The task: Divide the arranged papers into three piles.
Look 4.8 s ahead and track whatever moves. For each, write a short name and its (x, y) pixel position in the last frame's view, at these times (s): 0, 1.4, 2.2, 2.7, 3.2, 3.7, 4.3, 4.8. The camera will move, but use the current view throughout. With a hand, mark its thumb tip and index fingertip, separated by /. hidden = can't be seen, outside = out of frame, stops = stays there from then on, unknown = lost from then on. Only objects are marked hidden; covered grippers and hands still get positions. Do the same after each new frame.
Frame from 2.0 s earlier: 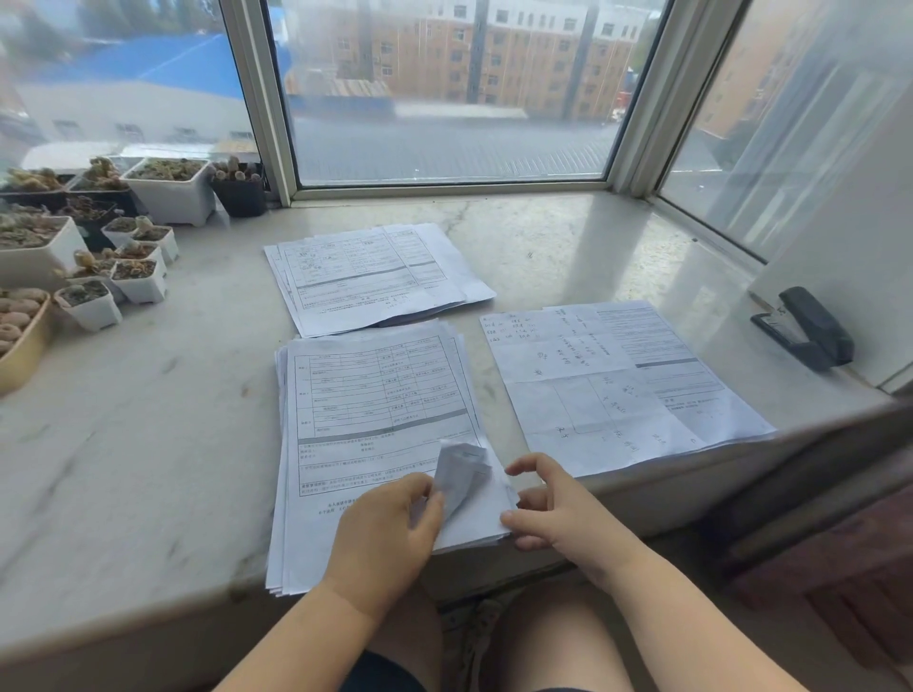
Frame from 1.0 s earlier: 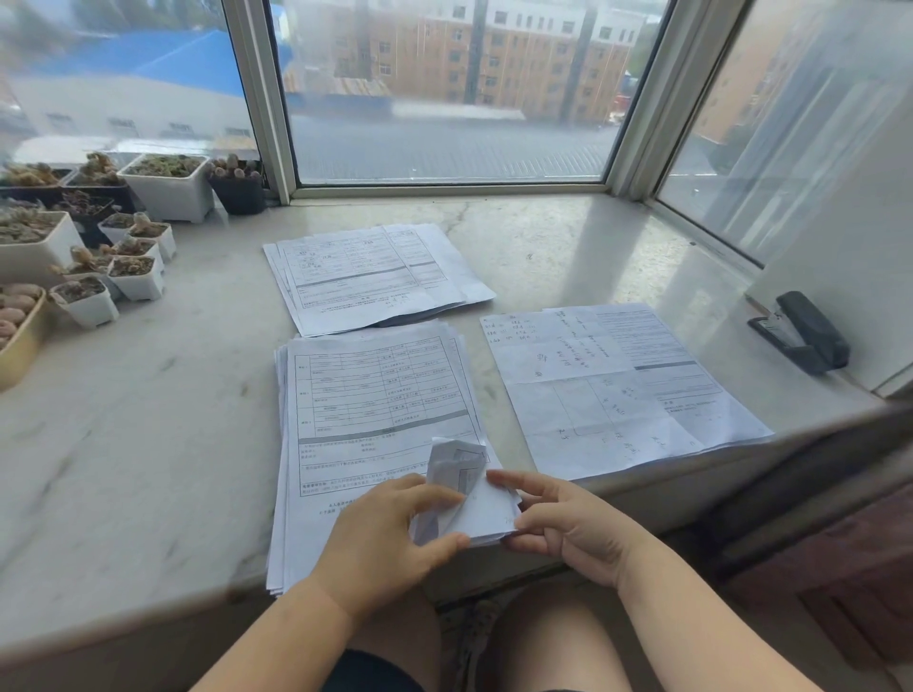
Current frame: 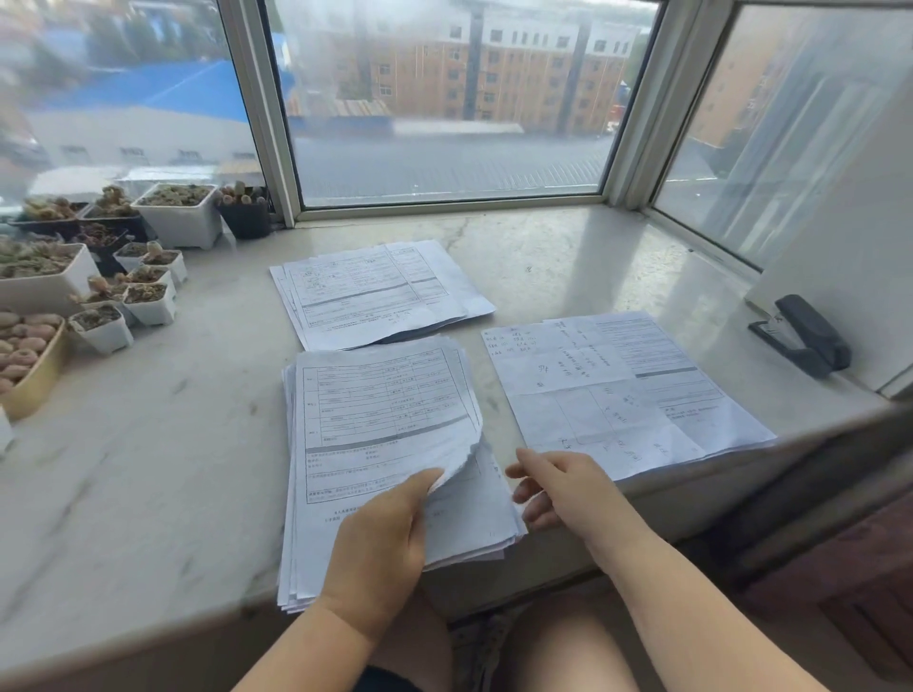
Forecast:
bunch of printed forms: (385, 435) (469, 238) (472, 220) (493, 204) (420, 275) hidden hidden hidden
thin stack of printed forms: (371, 294) (371, 294) (382, 291) (371, 256) (333, 244) (384, 288) stops
left hand: (423, 504)/(445, 470) (426, 316)/(413, 304) (448, 321)/(410, 303) (354, 291)/(359, 302) (351, 290)/(354, 289) (413, 323)/(414, 303) (464, 495)/(454, 465) (475, 566)/(469, 505)
right hand: (512, 452)/(505, 475) (491, 287)/(483, 284) (484, 274)/(479, 270) (510, 257)/(506, 247) (472, 302)/(462, 300) (496, 291)/(499, 279) (481, 468)/(488, 446) (501, 535)/(484, 466)

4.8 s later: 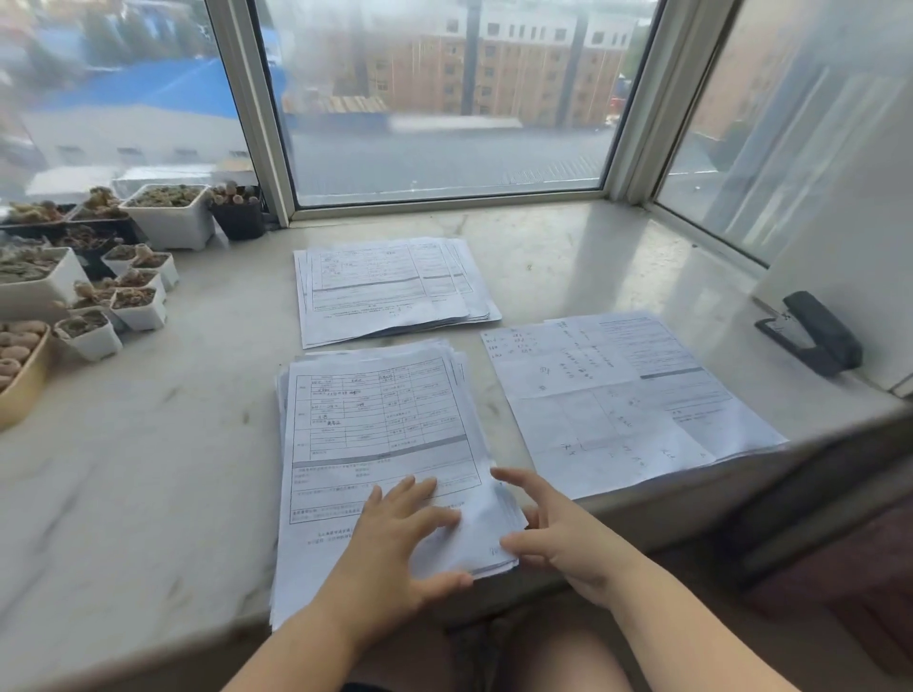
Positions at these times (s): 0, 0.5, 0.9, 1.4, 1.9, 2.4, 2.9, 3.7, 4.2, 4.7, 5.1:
bunch of printed forms: (382, 457) (382, 451) (384, 453) (383, 452) (385, 452) (373, 443) (527, 401) (586, 415) (591, 411) (580, 397) (541, 403)
white sheet with sparse handwriting: hidden hidden hidden hidden hidden hidden (366, 455) (381, 458) (379, 462) (382, 463) (394, 388)
left hand: (477, 585)/(470, 518) (452, 538)/(452, 536) (443, 543)/(447, 530) (449, 565)/(452, 537) (452, 566)/(433, 542) (394, 504)/(398, 429) (478, 515)/(468, 468) (451, 530)/(416, 559) (459, 544)/(464, 524) (453, 559)/(458, 532) (402, 425)/(394, 440)
right hand: (504, 550)/(486, 476) (482, 533)/(485, 494) (482, 516)/(467, 520) (482, 523)/(475, 532) (475, 503)/(471, 524) (502, 520)/(488, 495) (585, 458)/(582, 443) (657, 485)/(657, 453) (656, 482)/(657, 453) (644, 489)/(648, 444) (626, 494)/(630, 445)

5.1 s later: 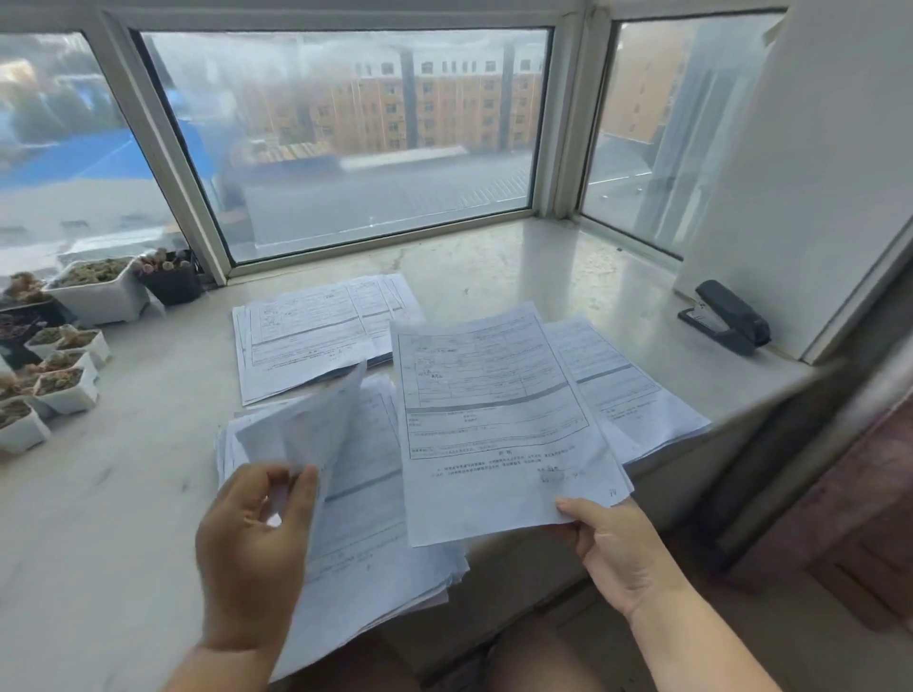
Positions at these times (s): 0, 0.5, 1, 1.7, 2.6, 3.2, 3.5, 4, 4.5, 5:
white sheet with sparse handwriting: (311, 435) (440, 448) (448, 446) (733, 325) (576, 396) hidden hidden hidden hidden hidden
bunch of printed forms: (364, 521) (364, 521) (364, 521) (364, 521) (364, 521) (364, 521) (364, 521) (364, 521) (257, 511) (237, 511)
creased sheet with handwritten notes: (535, 413) (535, 413) (535, 413) (535, 413) (482, 395) (531, 411) stops
left hand: (315, 472)/(309, 487) (507, 510)/(508, 498) (536, 507)/(516, 479) (558, 485)/(521, 427) (540, 473)/(527, 456) (542, 466)/(526, 415) (436, 585)/(420, 564) (414, 609)/(411, 562) (389, 578)/(413, 564) (381, 566)/(370, 586)
right hand: (553, 500)/(551, 451) (540, 492)/(507, 486) (507, 487)/(495, 490) (781, 385)/(786, 366) (622, 424)/(623, 407) (588, 480)/(578, 477) (463, 550)/(467, 537) (437, 586)/(422, 520) (428, 547)/(418, 523) (424, 519)/(428, 559)

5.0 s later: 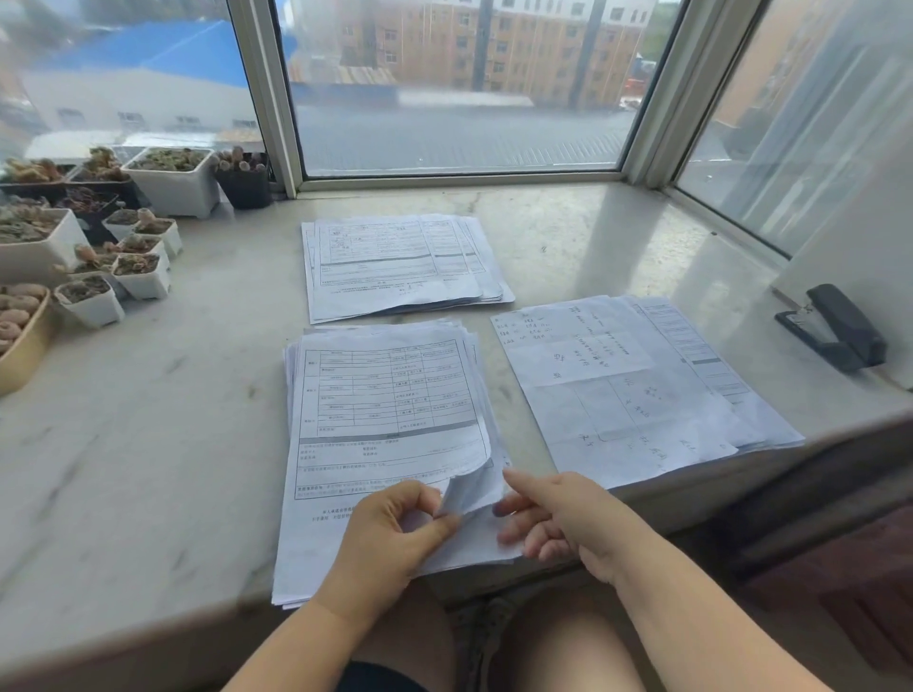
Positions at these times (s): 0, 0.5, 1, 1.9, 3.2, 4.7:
bunch of printed forms: (388, 435) (386, 437) (386, 437) (385, 435) (870, 254) (732, 314)
creased sheet with handwritten notes: (609, 388) (609, 388) (609, 388) (609, 388) (609, 388) (562, 357)
left hand: (460, 514)/(441, 529) (463, 512)/(437, 528) (456, 511)/(440, 492) (475, 516)/(458, 499) (727, 458)/(683, 388) (599, 409)/(601, 407)
right hand: (500, 475)/(498, 516) (497, 511)/(490, 513) (492, 523)/(508, 506) (501, 492)/(503, 478) (852, 351)/(848, 331) (807, 371)/(790, 355)

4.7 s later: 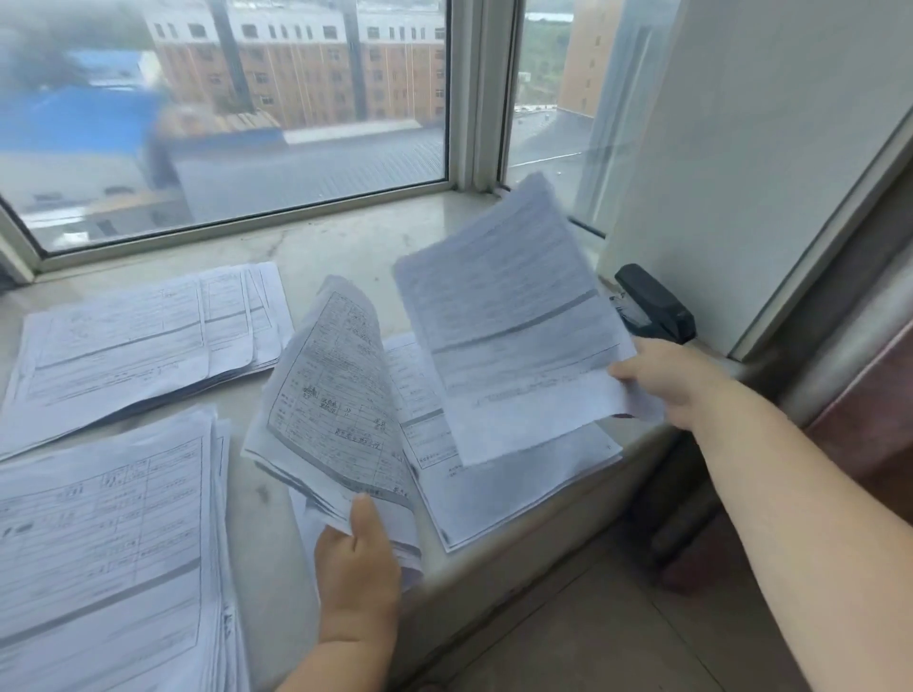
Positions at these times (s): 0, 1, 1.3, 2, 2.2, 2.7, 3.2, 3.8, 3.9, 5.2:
bunch of printed forms: (514, 328) (492, 360) (491, 377) (525, 360) stops
bunch of printed forms: (100, 571) (100, 571) (100, 571) (100, 571) (100, 571) (100, 571) (100, 571) (91, 595) (86, 599) (35, 621)
creased sheet with handwritten notes: (328, 428) (373, 446) (366, 455) stops
left hand: (360, 494)/(376, 485) (460, 498)/(461, 426) (462, 515)/(464, 448) (460, 515)/(459, 449) (506, 524)/(462, 459) (203, 600)/(217, 540) outside outside outside outside
right hand: (607, 374)/(589, 357) (549, 422)/(527, 411) (606, 409)/(607, 408) (593, 406)/(593, 409) (588, 390)/(585, 372) (336, 569)/(323, 578) outside/(258, 630) outside/(150, 660) outside/(143, 664) (166, 636)/(126, 685)

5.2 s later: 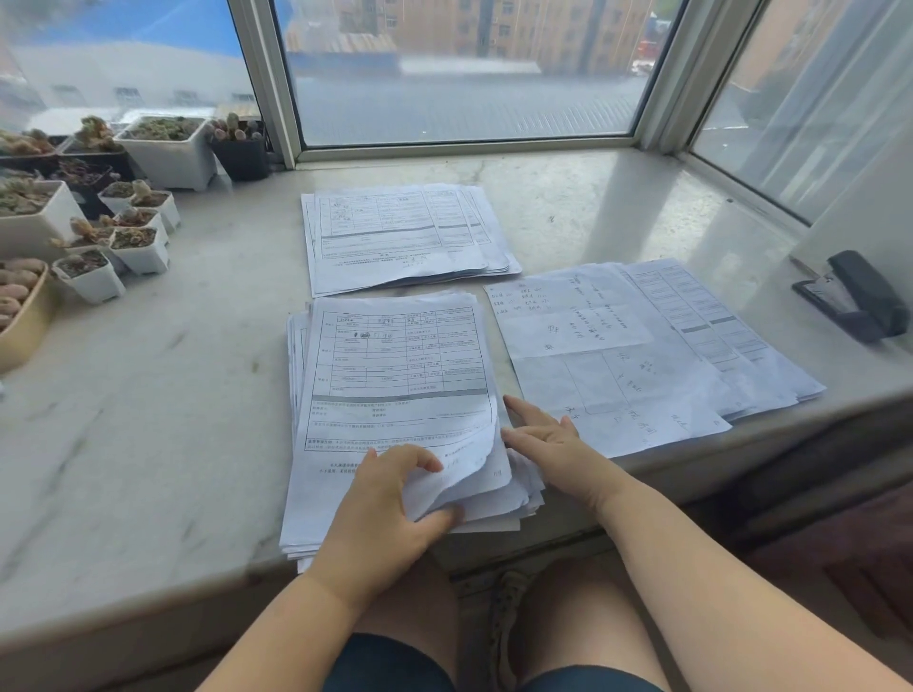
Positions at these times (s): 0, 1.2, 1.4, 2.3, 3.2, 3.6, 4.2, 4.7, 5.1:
bunch of printed forms: (395, 399) (396, 399) (400, 401) (358, 116) (366, 233) stops
left hand: (460, 507)/(443, 471) (422, 485)/(458, 440) (423, 541)/(445, 465) (347, 205)/(376, 177) (469, 480)/(464, 454) (485, 527)/(478, 487) (448, 482)/(434, 492) (446, 476)/(422, 460) (479, 507)/(473, 489)
right hand: (492, 430)/(471, 450) (490, 397)/(490, 442) (501, 465)/(472, 456) (469, 154)/(460, 141) (495, 465)/(481, 421) (519, 477)/(506, 438) (520, 436)/(517, 441) (506, 490)/(515, 466) (491, 481)/(510, 490)

